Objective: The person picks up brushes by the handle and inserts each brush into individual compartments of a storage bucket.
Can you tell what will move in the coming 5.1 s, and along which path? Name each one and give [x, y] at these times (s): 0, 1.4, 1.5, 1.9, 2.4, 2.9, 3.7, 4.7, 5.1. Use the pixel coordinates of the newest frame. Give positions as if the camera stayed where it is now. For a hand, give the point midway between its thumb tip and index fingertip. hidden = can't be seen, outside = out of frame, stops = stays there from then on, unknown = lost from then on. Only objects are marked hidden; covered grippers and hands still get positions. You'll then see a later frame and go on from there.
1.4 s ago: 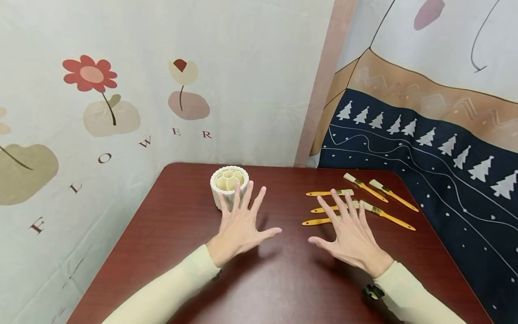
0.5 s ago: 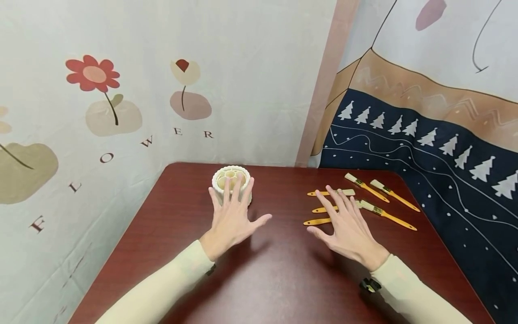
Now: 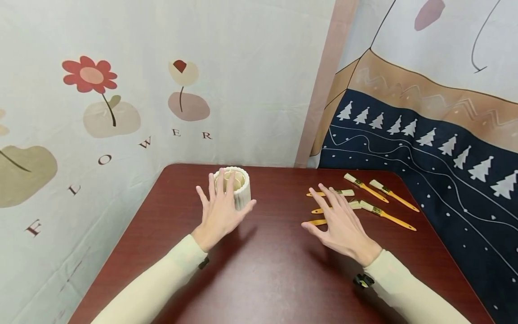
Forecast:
white ribbed compartment bucket: [235, 187] [236, 191] [238, 191] [241, 193] [248, 197] [257, 202] [271, 204] [280, 205] [279, 205]
left hand: [237, 186] [226, 181] [227, 181] [230, 183] [237, 187] [248, 192] [261, 196] [267, 199] [267, 200]
right hand: [299, 208] [285, 199] [283, 197] [277, 195] [269, 195] [264, 195] [279, 200] [289, 204] [297, 196]

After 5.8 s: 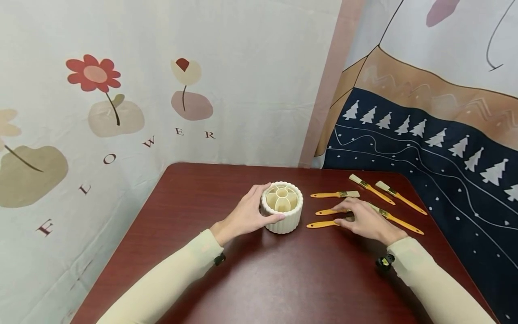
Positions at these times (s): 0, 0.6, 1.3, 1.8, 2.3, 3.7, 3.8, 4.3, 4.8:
orange-handled paintbrush: [333, 222] [333, 222] [333, 220] [333, 212] [336, 206] [329, 195] [329, 194] [319, 193] [309, 194]
right hand: [328, 217] [331, 224] [334, 222] [332, 214] [332, 205] [326, 194] [324, 194] [314, 193] [303, 198]

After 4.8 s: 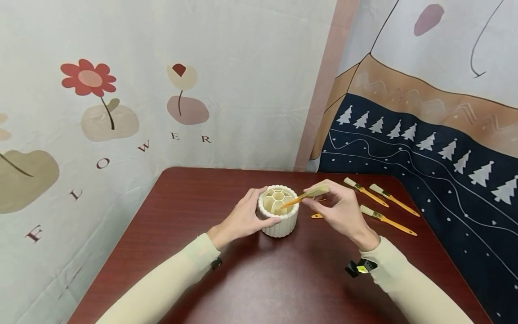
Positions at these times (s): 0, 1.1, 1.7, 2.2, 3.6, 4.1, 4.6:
orange-handled paintbrush: [304, 195] [286, 205] [280, 211] [279, 212] [268, 203] stops
right hand: [298, 199] [282, 206] [275, 212] [275, 213] [296, 206] [307, 204] [318, 202]

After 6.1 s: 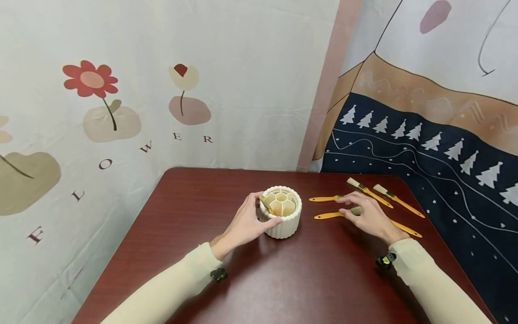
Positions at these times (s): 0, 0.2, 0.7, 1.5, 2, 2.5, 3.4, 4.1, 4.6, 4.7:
orange-handled paintbrush: [340, 214] [340, 214] [340, 214] [338, 212] [338, 212] [339, 212] [334, 200] stops

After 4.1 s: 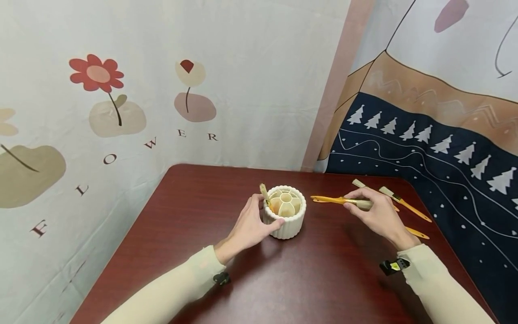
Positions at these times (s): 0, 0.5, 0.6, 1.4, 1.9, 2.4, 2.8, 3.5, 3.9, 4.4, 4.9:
orange-handled paintbrush: [342, 201] [342, 199] [341, 199] [340, 198] [336, 198] [333, 198] [326, 198] [317, 197] [310, 198] [298, 202] [292, 206]
right hand: [339, 203] [340, 201] [340, 201] [338, 200] [332, 200] [328, 201] [324, 201] [312, 201] [304, 202] [294, 206] [286, 210]

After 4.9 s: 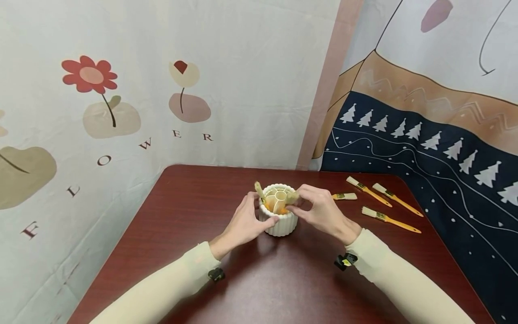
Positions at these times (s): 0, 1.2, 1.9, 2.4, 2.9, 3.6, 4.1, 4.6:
orange-handled paintbrush: [287, 203] [279, 210] [279, 211] [270, 206] stops
left hand: [263, 208] [263, 208] [264, 208] [263, 206] [262, 201] [258, 197] [257, 207] [262, 210]
right hand: [281, 208] [275, 214] [281, 212] [301, 205] [318, 197] [329, 196] stops

